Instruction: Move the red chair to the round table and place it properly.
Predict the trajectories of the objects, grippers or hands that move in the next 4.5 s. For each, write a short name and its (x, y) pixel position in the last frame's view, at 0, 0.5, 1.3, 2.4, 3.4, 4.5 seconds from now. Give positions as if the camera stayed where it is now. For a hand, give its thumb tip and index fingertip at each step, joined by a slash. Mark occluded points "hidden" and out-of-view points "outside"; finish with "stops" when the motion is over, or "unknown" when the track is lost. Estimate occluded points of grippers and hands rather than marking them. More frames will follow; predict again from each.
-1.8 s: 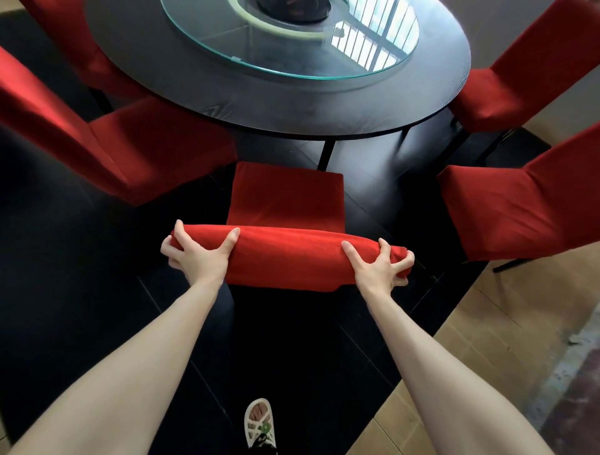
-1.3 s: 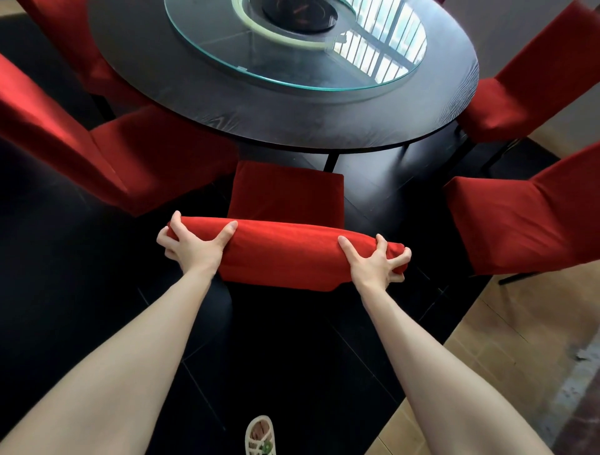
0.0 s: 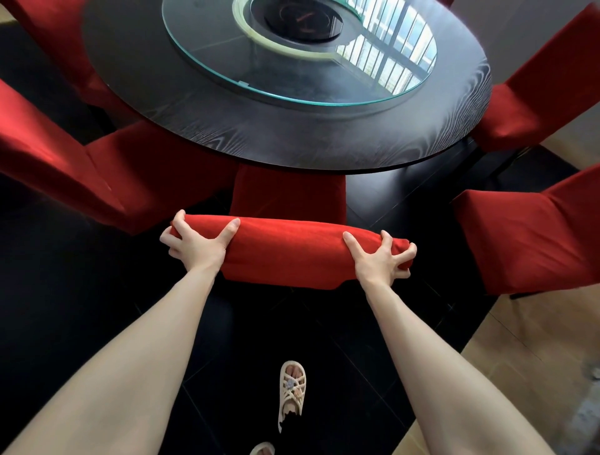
red covered chair: (290, 231) (289, 230) (363, 219) stops
left hand: (235, 218)/(185, 210) (237, 214)/(187, 206) (288, 204)/(238, 188) outside outside outside
right hand: (343, 231)/(380, 231) (344, 226)/(380, 226) (422, 223)/(449, 220) outside outside outside

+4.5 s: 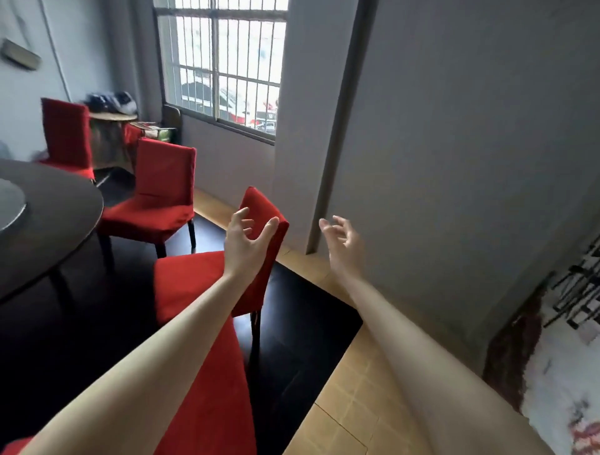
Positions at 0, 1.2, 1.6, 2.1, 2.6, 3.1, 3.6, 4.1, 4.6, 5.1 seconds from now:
red covered chair: (211, 403) (211, 403) (211, 403) (211, 403) (214, 413) (204, 417) (190, 428) (153, 446) outside outside
left hand: (275, 217)/(250, 207) (166, 289)/(122, 316) (184, 364)/(148, 408) (241, 435)/outside (223, 419)/outside (217, 419)/outside (201, 436)/outside outside outside outside
right hand: (322, 217)/(329, 216) (192, 251)/(183, 251) (206, 293)/(197, 294) (231, 335)/(211, 324) (225, 374)/(204, 335) (217, 375)/(200, 347) (207, 384)/(191, 354) (172, 398)/(164, 361) (124, 423)/(128, 379) (80, 449)/(99, 395)

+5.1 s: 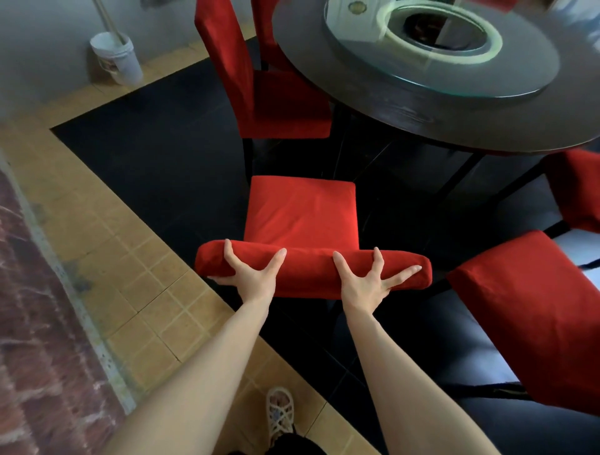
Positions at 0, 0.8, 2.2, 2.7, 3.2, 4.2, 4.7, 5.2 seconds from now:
red covered chair: (306, 246) (270, 213) (251, 190) (246, 188) (255, 191) (278, 166) (298, 158) (311, 150)
left hand: (286, 245)/(229, 234) (253, 210)/(214, 194) (236, 189)/(216, 167) (233, 185)/(200, 155) (238, 183)/(203, 153) (264, 154)/(233, 126) (284, 144)/(250, 119) (296, 136)/(263, 112)
right hand: (333, 251)/(373, 244) (294, 222)/(334, 226) (276, 214)/(308, 224) (272, 211)/(317, 238) (271, 205)/(319, 234) (295, 176)/(336, 203) (315, 165)/(359, 190) (328, 154)/(370, 178)

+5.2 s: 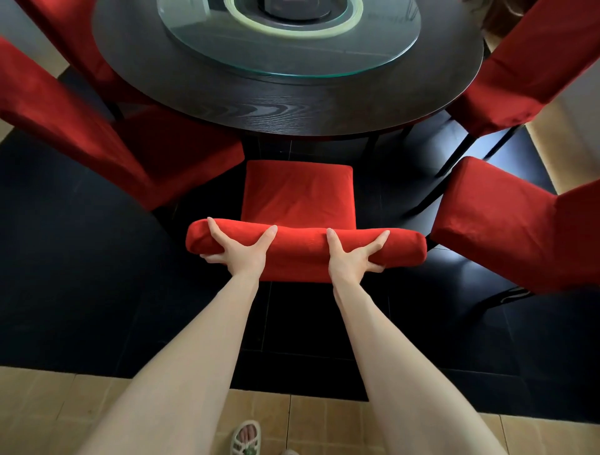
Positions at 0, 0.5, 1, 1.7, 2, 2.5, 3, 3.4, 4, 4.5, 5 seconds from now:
red covered chair: (301, 228) (301, 213) (298, 203) (297, 201) (296, 200) (299, 199) (298, 197) (299, 197) (298, 198) (297, 200) (365, 192)
left hand: (277, 224)/(211, 213) (280, 199)/(217, 190) (277, 180)/(216, 172) (274, 175)/(214, 167) (272, 176)/(212, 166) (277, 173)/(218, 165) (277, 169)/(218, 161) (277, 169)/(218, 161) (277, 169)/(218, 164) (283, 167)/(227, 172) (401, 102)/(340, 95)
right hand: (327, 225)/(386, 226) (327, 200)/(383, 200) (323, 181)/(375, 181) (319, 176)/(372, 178) (317, 176)/(372, 178) (324, 173)/(376, 174) (322, 169)/(375, 171) (323, 169)/(375, 170) (323, 172)/(375, 173) (357, 166)/(402, 173) (490, 121)/(519, 134)

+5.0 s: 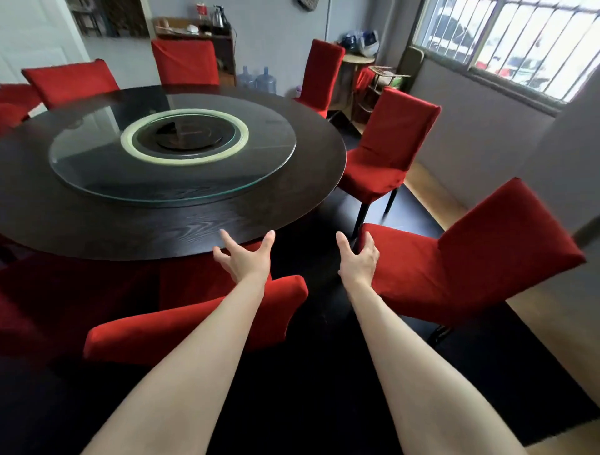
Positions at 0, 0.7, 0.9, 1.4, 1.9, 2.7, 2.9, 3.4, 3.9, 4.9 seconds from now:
red covered chair: (459, 263) (459, 263) (459, 263) (459, 263) (459, 263) (459, 263) (459, 263) (459, 263) (459, 263) (446, 258)
left hand: (270, 229)/(222, 229) outside/(538, 143) outside outside outside outside/(568, 122) (585, 127)/(554, 134) (588, 173)/(566, 187) (596, 222)/(589, 246) (555, 231)/(564, 258)
right hand: (340, 231)/(367, 231) outside outside outside outside outside/(586, 111) (584, 118)/(564, 121) (575, 145)/(554, 147) (568, 173)/(545, 170) (535, 196)/(514, 184)

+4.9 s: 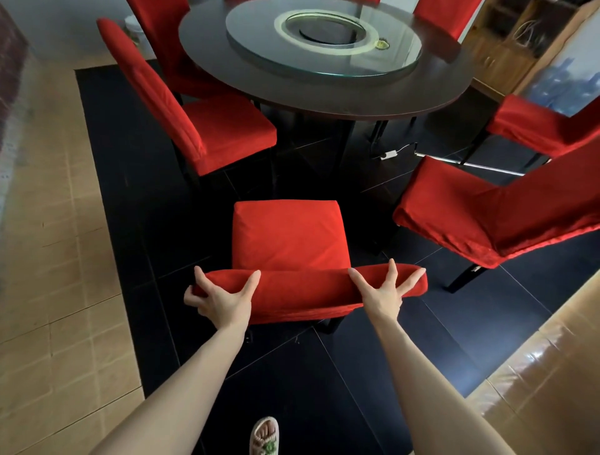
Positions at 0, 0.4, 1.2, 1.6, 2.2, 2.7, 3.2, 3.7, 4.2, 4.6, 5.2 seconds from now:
red covered chair: (295, 267) (294, 264) (287, 245) (282, 231) (280, 213) (282, 197) (286, 182) (291, 171) (292, 166) stops
left hand: (258, 271)/(199, 264) (254, 263)/(202, 256) (237, 229)/(193, 217) (227, 203)/(187, 190) (224, 174)/(190, 161) (228, 154)/(197, 143) (238, 135)/(209, 126) (246, 122)/(218, 113) (250, 117)/(222, 108) (249, 117)/(223, 108) (245, 111)/(220, 102)
right hand: (349, 267)/(390, 257) (343, 262)/(384, 253) (321, 236)/(363, 236) (304, 217)/(347, 221) (293, 191)/(334, 199) (293, 169)/(331, 177) (298, 149)/(334, 157) (304, 133)/(337, 142) (305, 128)/(338, 137) (305, 128)/(338, 136) (297, 123)/(330, 133)

